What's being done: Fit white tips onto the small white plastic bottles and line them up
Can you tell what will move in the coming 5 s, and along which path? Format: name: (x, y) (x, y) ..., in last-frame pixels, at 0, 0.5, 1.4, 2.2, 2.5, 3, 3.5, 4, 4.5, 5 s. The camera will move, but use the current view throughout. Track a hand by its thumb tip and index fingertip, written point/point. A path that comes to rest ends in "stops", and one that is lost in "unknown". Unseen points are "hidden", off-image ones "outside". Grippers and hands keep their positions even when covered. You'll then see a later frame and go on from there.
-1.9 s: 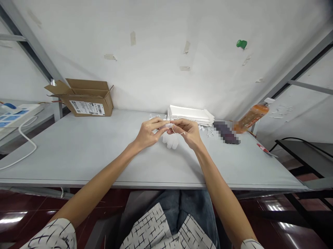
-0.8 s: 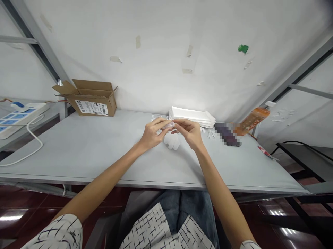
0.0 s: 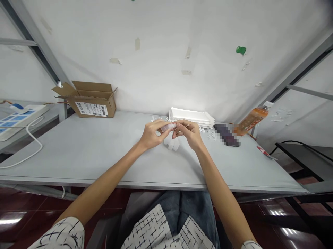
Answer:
small white plastic bottle: (168, 128) (169, 127) (170, 127) (169, 130) (168, 131) (169, 130) (169, 130) (168, 130) (159, 123) (159, 124)
white tip with thin tube: (175, 127) (173, 127) (174, 126) (174, 129) (177, 130) (175, 129) (176, 130) (179, 133) (201, 124) (197, 130)
left hand: (171, 130)/(174, 124) (174, 127)/(174, 125) (173, 126)/(173, 123) (174, 132)/(170, 131) (174, 133)/(171, 130) (174, 131)/(171, 128) (173, 134)/(170, 130) (173, 133)/(174, 126) (164, 123)/(166, 123) (166, 121)/(158, 127)
right hand: (177, 124)/(174, 126) (176, 125)/(175, 125) (175, 125)/(172, 125) (172, 131)/(174, 131) (172, 128)/(174, 130) (174, 131)/(172, 129) (173, 132)/(173, 130) (175, 129)/(173, 129) (203, 121)/(201, 120) (198, 133)/(196, 133)

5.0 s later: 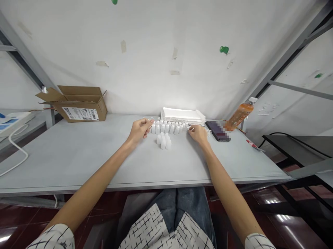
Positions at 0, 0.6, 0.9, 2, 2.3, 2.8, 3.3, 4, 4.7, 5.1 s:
small white plastic bottle: (149, 125) (153, 124) (157, 126) (158, 128) (158, 127) stops
white tip with thin tube: (189, 128) (180, 120) (161, 125) (161, 127) (162, 126) stops
left hand: (156, 122)/(148, 128) (160, 124)/(159, 127) (162, 125)/(163, 131) (157, 125)/(162, 130) (158, 126)/(164, 123) (161, 130)/(165, 123) (161, 129)/(163, 122) (160, 128)/(163, 123) (160, 128)/(163, 119) (161, 128)/(164, 122)
right hand: (190, 131)/(189, 131) (181, 116)/(181, 116) (160, 124)/(160, 123) (161, 125)/(160, 128) (162, 127)/(162, 125) (164, 125)/(163, 125) (164, 127)/(162, 124) (164, 127)/(161, 124) (164, 128)/(165, 125) (164, 127)/(164, 127)

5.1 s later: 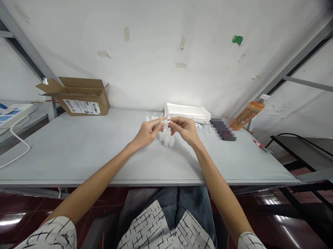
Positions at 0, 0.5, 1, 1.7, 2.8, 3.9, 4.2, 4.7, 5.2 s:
small white plastic bottle: (164, 124) (163, 124) (162, 125) (164, 124) (166, 124) (164, 125) (160, 122) (157, 124) (163, 124)
left hand: (165, 124)/(168, 118) (164, 122)/(167, 119) (164, 120)/(165, 121) (167, 126)/(170, 120) (168, 127)/(172, 121) (168, 127)/(170, 119) (164, 123)/(165, 116) (159, 126)/(160, 122) (165, 126)/(166, 125)
right hand: (169, 123)/(168, 123) (168, 125)/(167, 123) (167, 128)/(166, 124) (170, 119)/(173, 129) (171, 116)/(175, 130) (171, 119)/(173, 128) (177, 116)/(175, 120) (174, 121)/(174, 120) (172, 123)/(171, 121)

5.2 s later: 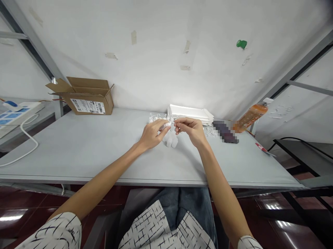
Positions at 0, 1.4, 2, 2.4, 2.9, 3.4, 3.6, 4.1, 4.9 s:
small white plastic bottle: (166, 125) (166, 130) (157, 125) (146, 122) (158, 128) (158, 129) (158, 130) (159, 133) (152, 144)
white tip with thin tube: (173, 124) (172, 128) (181, 119) (209, 122) (200, 123) (198, 123) (197, 123) (199, 122) (219, 122)
left hand: (169, 127)/(169, 125) (171, 131)/(170, 133) (160, 117)/(167, 120) (147, 108)/(154, 118) (164, 126)/(164, 129) (162, 130)/(164, 129) (162, 131)/(164, 130) (163, 135)/(167, 132) (164, 145)/(164, 141)
right hand: (176, 124)/(175, 122) (174, 130)/(173, 127) (186, 117)/(186, 119) (217, 116)/(216, 118) (201, 122)/(200, 124) (198, 122)/(196, 123) (198, 122)/(196, 123) (199, 121)/(197, 122) (222, 125)/(219, 122)

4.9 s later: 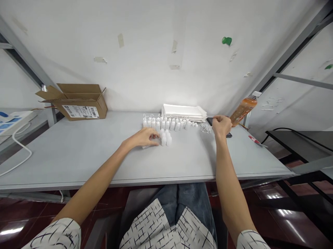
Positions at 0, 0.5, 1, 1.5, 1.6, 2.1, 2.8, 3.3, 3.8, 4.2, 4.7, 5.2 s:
small white plastic bottle: (147, 145) (144, 146) (146, 135) (152, 133) (153, 134) (152, 143) (155, 144) (156, 137) (157, 129) (161, 130) stops
white tip with thin tube: (212, 118) (204, 131) hidden hidden hidden hidden hidden hidden hidden hidden hidden hidden
tangle of thin white tubes: (206, 128) (206, 128) (207, 129) (208, 129) (208, 129) (200, 133) hidden hidden hidden (203, 127) stops
white tip with thin tube: hidden hidden hidden hidden hidden hidden hidden (197, 133) (185, 130) (171, 127) (168, 128) (166, 128)
left hand: (159, 144)/(159, 140) (155, 142)/(154, 140) (156, 125)/(152, 134) (159, 125)/(148, 131) (160, 128)/(149, 131) (158, 143)/(145, 137) (158, 144)/(154, 147) (159, 139)/(156, 142) (164, 129)/(164, 130) (167, 132)/(165, 127) (168, 133)/(164, 129) (168, 133)/(162, 128)
right hand: (215, 121)/(212, 118) (203, 133)/(203, 130) (207, 120)/(205, 123) (207, 120)/(208, 120) (206, 122)/(206, 122) (190, 132)/(196, 132) (196, 135)/(195, 135) (196, 133)/(197, 133) unknown

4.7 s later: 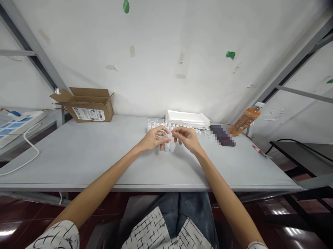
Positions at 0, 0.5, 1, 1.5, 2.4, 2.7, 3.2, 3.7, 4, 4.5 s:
white tip with thin tube: (172, 134) (170, 134) (172, 136) (173, 137) (169, 141) (169, 141) (170, 140) (175, 134) (179, 135) (176, 135)
left hand: (173, 140)/(168, 135) (172, 139)/(166, 133) (172, 138)/(169, 138) (172, 140)/(171, 138) (167, 131)/(159, 142) (169, 132)/(161, 144) (167, 133)/(159, 142) (168, 133)/(170, 135) (171, 136)/(173, 133) (171, 137)/(174, 133)
right hand: (172, 133)/(172, 134) (171, 135)/(167, 133) (171, 136)/(169, 135) (173, 136)/(170, 136) (169, 142)/(165, 140) (170, 143)/(167, 142) (168, 141)/(168, 140) (173, 136)/(173, 134) (174, 136)/(172, 134) (175, 134)/(174, 133)

